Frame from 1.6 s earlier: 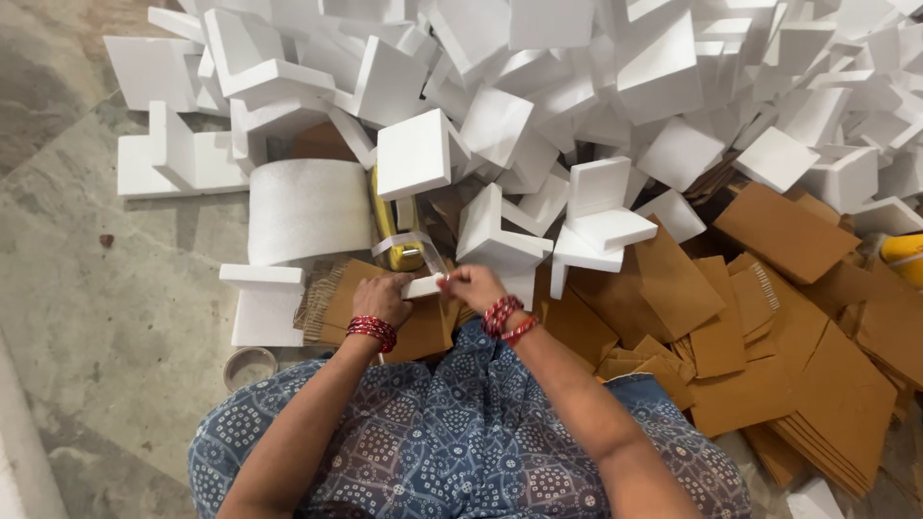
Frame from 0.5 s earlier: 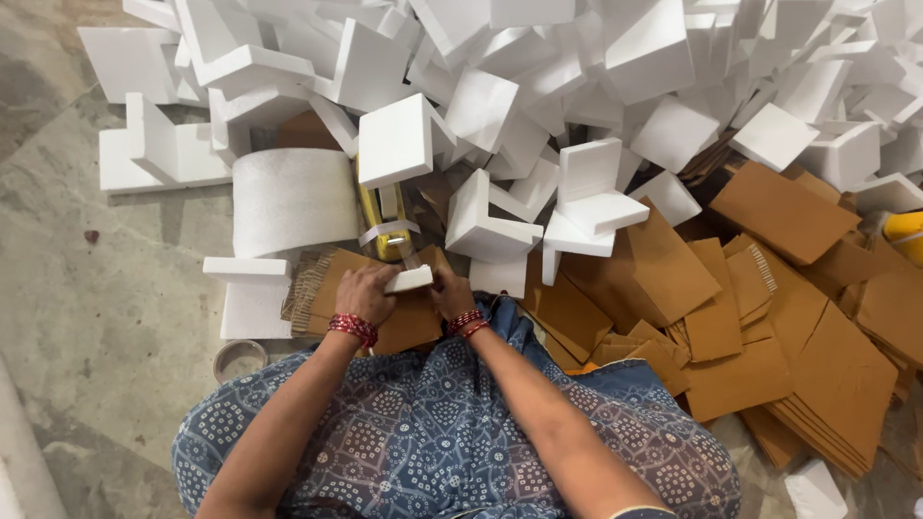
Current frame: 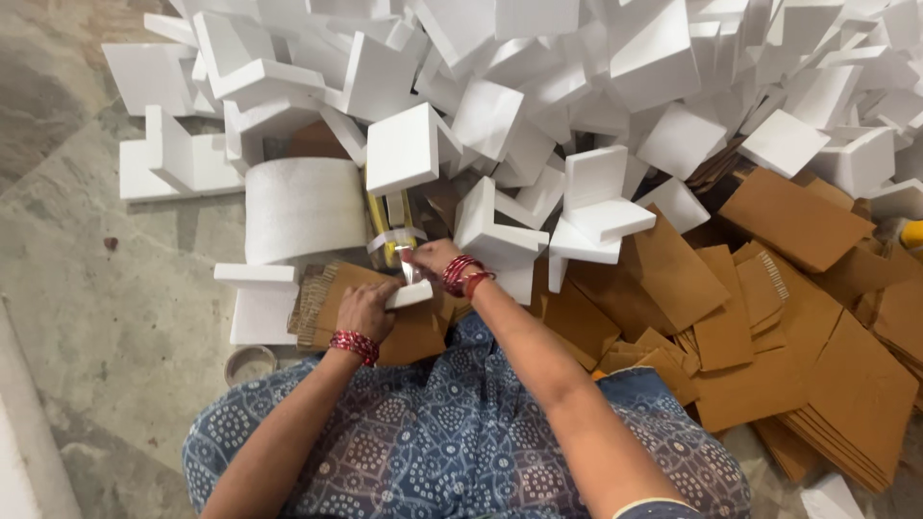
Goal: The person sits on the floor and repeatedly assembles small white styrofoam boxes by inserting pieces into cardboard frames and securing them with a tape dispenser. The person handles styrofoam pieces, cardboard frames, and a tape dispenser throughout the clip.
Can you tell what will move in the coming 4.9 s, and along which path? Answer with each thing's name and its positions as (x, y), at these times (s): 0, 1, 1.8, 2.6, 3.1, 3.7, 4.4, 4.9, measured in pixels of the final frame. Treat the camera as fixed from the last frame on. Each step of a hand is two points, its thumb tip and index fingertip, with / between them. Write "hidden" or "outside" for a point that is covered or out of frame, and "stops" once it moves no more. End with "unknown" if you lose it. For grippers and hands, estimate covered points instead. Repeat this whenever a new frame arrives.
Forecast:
white styrofoam corner piece with cardboard lining: (411, 306) (417, 310) (411, 304) (427, 305) (436, 297) (436, 300) (436, 307) (437, 310)
left hand: (387, 313)/(400, 291) (399, 308)/(408, 294) (382, 300)/(382, 279) (413, 299)/(405, 279) (416, 303)/(417, 274) (418, 309)/(419, 279) (422, 305)/(413, 285) (423, 305)/(417, 286)
right hand: (408, 255)/(411, 266) (411, 290)/(422, 278) (438, 306)/(443, 276) (416, 248)/(419, 258) (430, 315)/(433, 320) (429, 312)/(423, 308) (403, 244)/(410, 252) (409, 255)/(409, 258)

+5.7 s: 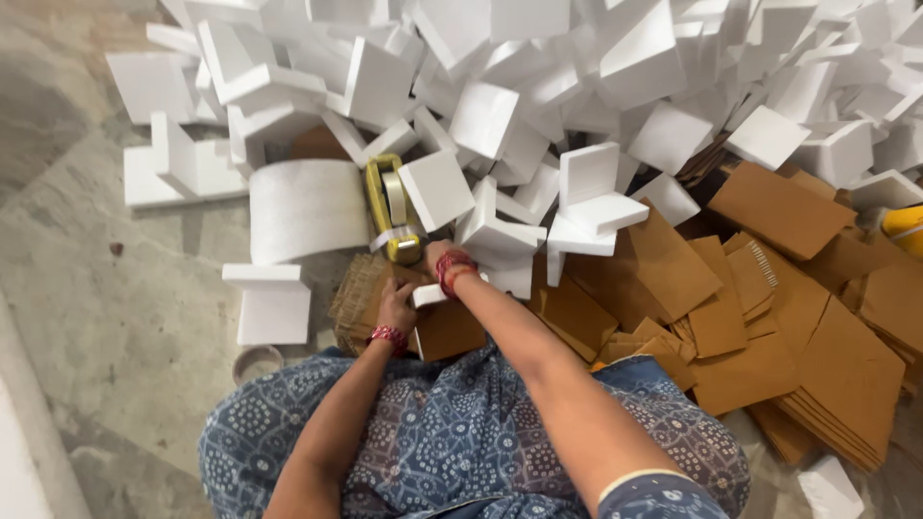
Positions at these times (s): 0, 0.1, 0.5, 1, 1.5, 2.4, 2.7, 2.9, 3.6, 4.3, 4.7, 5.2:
white styrofoam corner piece with cardboard lining: (441, 311) (439, 315) (438, 280) (419, 289) (413, 284) (414, 282) (414, 285) (416, 286) (414, 282) (419, 285) (424, 292) (407, 288)
left hand: (431, 308)/(417, 286) (429, 309)/(417, 287) (430, 294)/(404, 262) (399, 281)/(398, 251) (402, 283)/(404, 264) (402, 277)/(408, 259) (400, 279)/(406, 262) (403, 280)/(407, 264) (402, 281)/(403, 262) (402, 278)/(400, 267) (410, 283)/(407, 273) (376, 281)/(381, 261)
right hand: (416, 261)/(425, 259) (410, 263)/(407, 263) (441, 278)/(453, 261) (459, 318)/(455, 324) (421, 265)/(417, 253) (433, 289)/(434, 292) (430, 301)/(432, 303) (425, 292)/(434, 281) (405, 236)/(408, 250) (407, 261)/(420, 263) (432, 255)/(435, 249) (431, 293)/(426, 252)

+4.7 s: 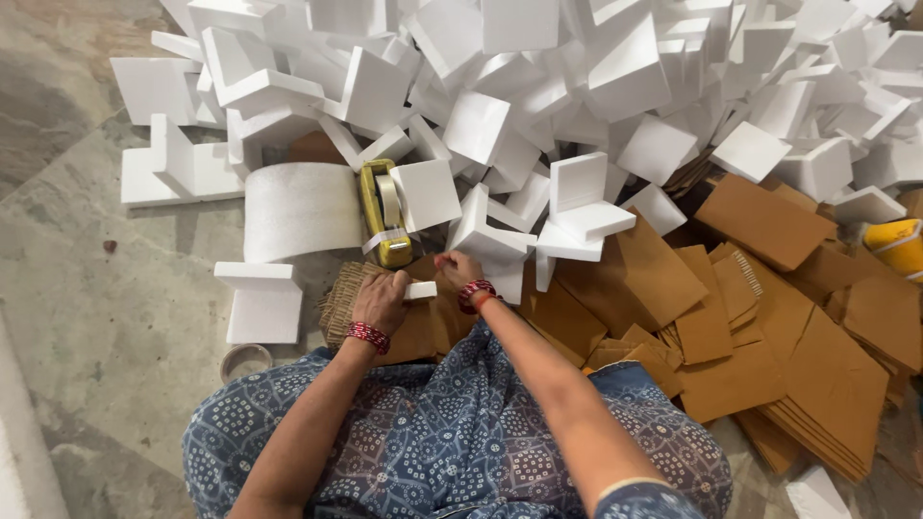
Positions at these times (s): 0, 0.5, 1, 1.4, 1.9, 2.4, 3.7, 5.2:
left hand: (407, 294)/(404, 283) (373, 290)/(378, 271) (408, 294)/(402, 273) (413, 292)/(406, 271) (409, 299)/(410, 272) (415, 299)/(414, 281) (423, 302)/(420, 279) (410, 293)/(409, 267)
right hand: (430, 266)/(433, 260) (428, 304)/(423, 263) (397, 231)/(412, 244) (427, 284)/(428, 287) (422, 313)/(421, 311) (422, 320)/(423, 315) (434, 280)/(446, 281) (407, 226)/(417, 233)

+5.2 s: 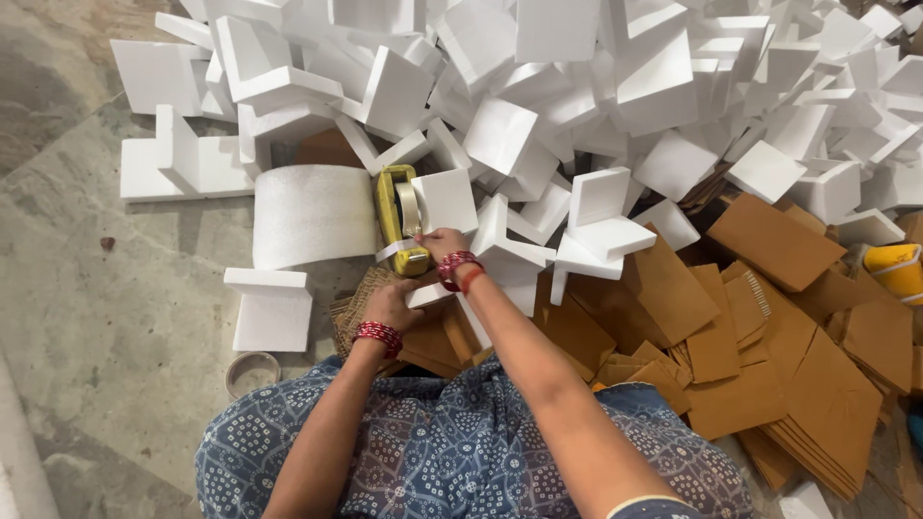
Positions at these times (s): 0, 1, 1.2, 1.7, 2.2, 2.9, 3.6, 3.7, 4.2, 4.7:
white styrofoam corner piece with cardboard lining: (440, 307) (451, 299) (451, 299) (443, 311) (444, 321) (474, 348) (474, 343) (463, 338) (460, 340) (571, 374)
left hand: (420, 308)/(419, 280) (422, 317)/(419, 287) (433, 320)/(419, 295) (419, 326)/(411, 302) (428, 331)/(416, 314) (458, 369)/(468, 359) (455, 362)/(465, 348) (447, 353)/(452, 335) (449, 342)/(440, 300) (380, 280)/(378, 273)
right hand: (414, 237)/(424, 243) (437, 317)/(438, 312) (436, 326)/(446, 304) (430, 255)/(430, 255) (408, 269)/(410, 277) (494, 300)/(503, 278) (482, 310)/(493, 272) (500, 311)/(516, 281) (467, 337)/(464, 312) (571, 346)/(553, 317)

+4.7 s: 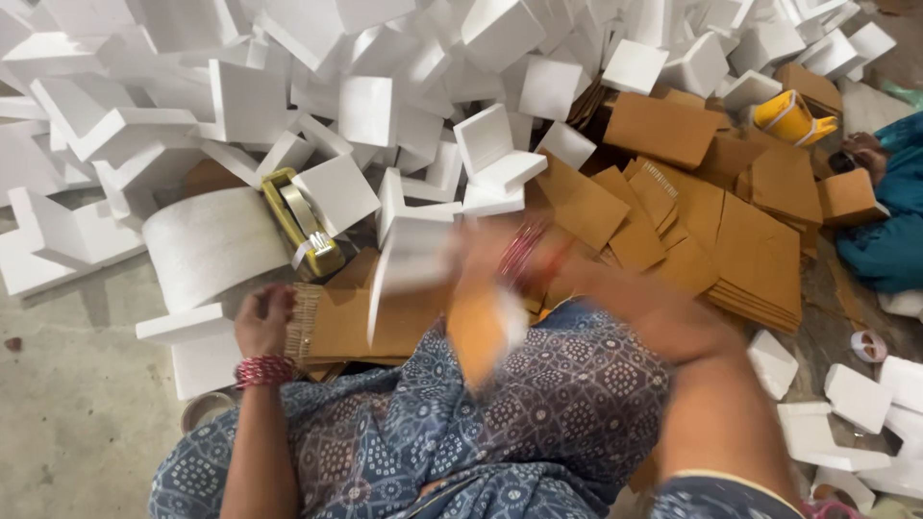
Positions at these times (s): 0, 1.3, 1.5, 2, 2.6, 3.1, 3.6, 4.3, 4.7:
white L-shaped styrofoam piece: (490, 202) (451, 204) (444, 238) (370, 298) (371, 300) (362, 306) (353, 312) (354, 314) (360, 299)
flat brown cardboard sheet: (353, 323) (363, 332) (352, 330) (300, 323) (310, 330) (305, 331) (309, 333) (295, 327) hidden
left hand: (280, 287)/(279, 283) (327, 336)/(298, 332) (318, 334)/(294, 323) (273, 335)/(261, 329) (272, 338)/(263, 329) (275, 336)/(265, 327) (319, 314)/(317, 314) (328, 318)/(307, 295) (324, 294)/(328, 277)
right hand: (462, 285)/(437, 264) (479, 194)/(478, 173) (461, 196)/(464, 180) (389, 276)/(399, 248) (384, 278)/(393, 262) (372, 283)/(380, 265) (370, 298)/(382, 275) (372, 315)/(385, 298) (482, 265)/(481, 265)

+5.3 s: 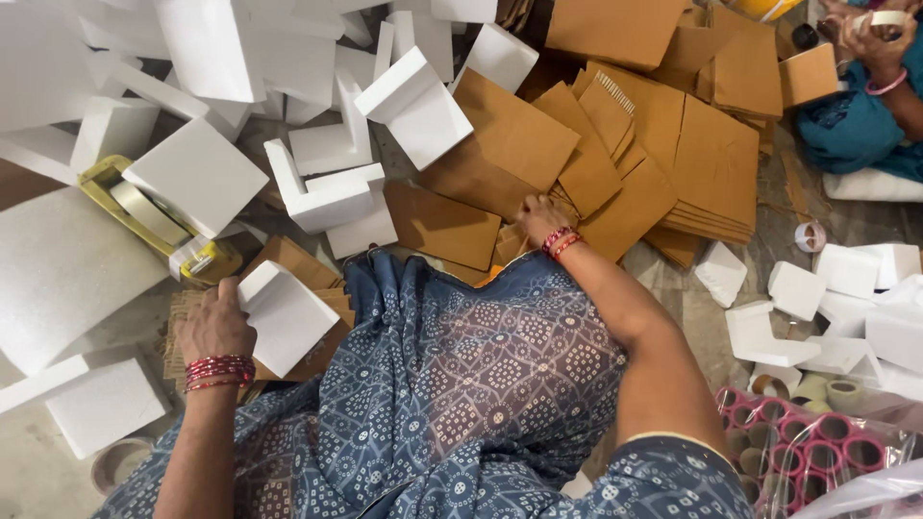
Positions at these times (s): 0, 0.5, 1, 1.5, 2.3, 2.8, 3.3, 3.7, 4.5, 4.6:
white L-shaped styrofoam piece: (284, 314) (286, 318) (280, 317) (276, 317) (278, 323) (281, 315) (262, 333) (248, 347) (264, 294) (261, 289)
brown folded cardboard sheet: hidden hidden (462, 191) (432, 214) (407, 243) (330, 250) (277, 325) (272, 327) (289, 336) (286, 339)
small bunch of brown cardboard pieces: (522, 238) (536, 235) (493, 183) (488, 204) (496, 219) stops
left hand: (236, 314)/(235, 290) (237, 313)/(232, 285) (226, 315)/(228, 287) (227, 314)/(226, 290) (235, 320)/(224, 293) (236, 315)/(233, 293) (248, 312)/(248, 280) (206, 288)/(239, 305) (237, 312)/(234, 305) (233, 311)/(232, 305)
right hand: (524, 225)/(519, 220) (534, 222)/(529, 218) (547, 194)/(541, 203) (432, 253)/(441, 216) (426, 271)/(427, 259) (363, 252)/(352, 214) (304, 313)/(287, 300) (295, 313)/(284, 287) (295, 303)/(291, 284) (291, 299)/(279, 274)

